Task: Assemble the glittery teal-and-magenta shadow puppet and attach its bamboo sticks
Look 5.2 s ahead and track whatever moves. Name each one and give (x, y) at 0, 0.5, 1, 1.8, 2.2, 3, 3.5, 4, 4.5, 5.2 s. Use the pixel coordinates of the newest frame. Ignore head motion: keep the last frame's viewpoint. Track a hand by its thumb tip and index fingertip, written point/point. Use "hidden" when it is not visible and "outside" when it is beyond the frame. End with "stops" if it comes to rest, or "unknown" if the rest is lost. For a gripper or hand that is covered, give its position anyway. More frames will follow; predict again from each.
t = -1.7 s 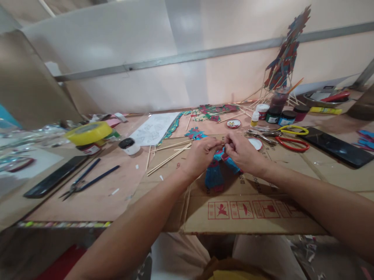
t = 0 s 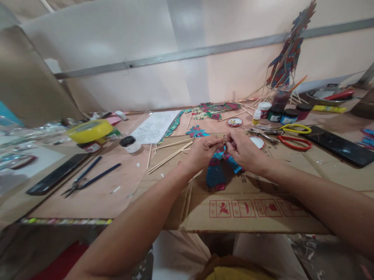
left hand: (222, 145)/(229, 146) (224, 144)/(229, 147) (221, 144)/(226, 146) (223, 144)/(229, 146) (223, 144)/(230, 145) (219, 145)/(228, 145) (218, 145)/(223, 150) stops

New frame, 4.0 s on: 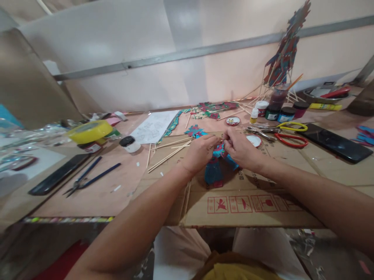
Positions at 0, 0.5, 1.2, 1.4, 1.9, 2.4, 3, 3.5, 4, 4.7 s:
left hand: (216, 144)/(221, 147) (218, 143)/(220, 148) (219, 144)/(221, 146) (219, 144)/(220, 148) (218, 144)/(223, 144) (219, 143)/(221, 147) (220, 142)/(225, 141) stops

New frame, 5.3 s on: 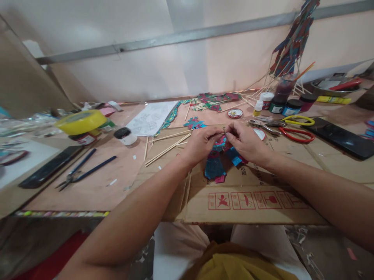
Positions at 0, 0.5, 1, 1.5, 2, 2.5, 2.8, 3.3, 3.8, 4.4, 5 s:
left hand: (222, 136)/(227, 135) (221, 136)/(227, 136) (222, 137)/(227, 136) (222, 137)/(227, 136) (222, 137)/(228, 138) (222, 137)/(228, 137) (222, 138)/(228, 137) (222, 137)/(228, 136) (222, 137)/(225, 142) (223, 138)/(226, 142) (222, 136)/(228, 136)

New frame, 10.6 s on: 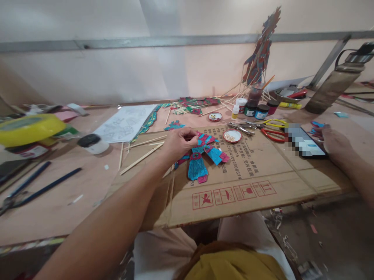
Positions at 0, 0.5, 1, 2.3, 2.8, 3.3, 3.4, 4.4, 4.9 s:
black smartphone: hidden (303, 141) (302, 140) (300, 134) (301, 141) stops
left hand: (197, 139)/(197, 143) (197, 140)/(197, 143) (197, 140)/(197, 144) (194, 136)/(195, 141) (192, 133)/(194, 137) (198, 132)/(197, 138) (198, 132)/(199, 138) (198, 134)/(202, 134) (199, 135)/(204, 135)

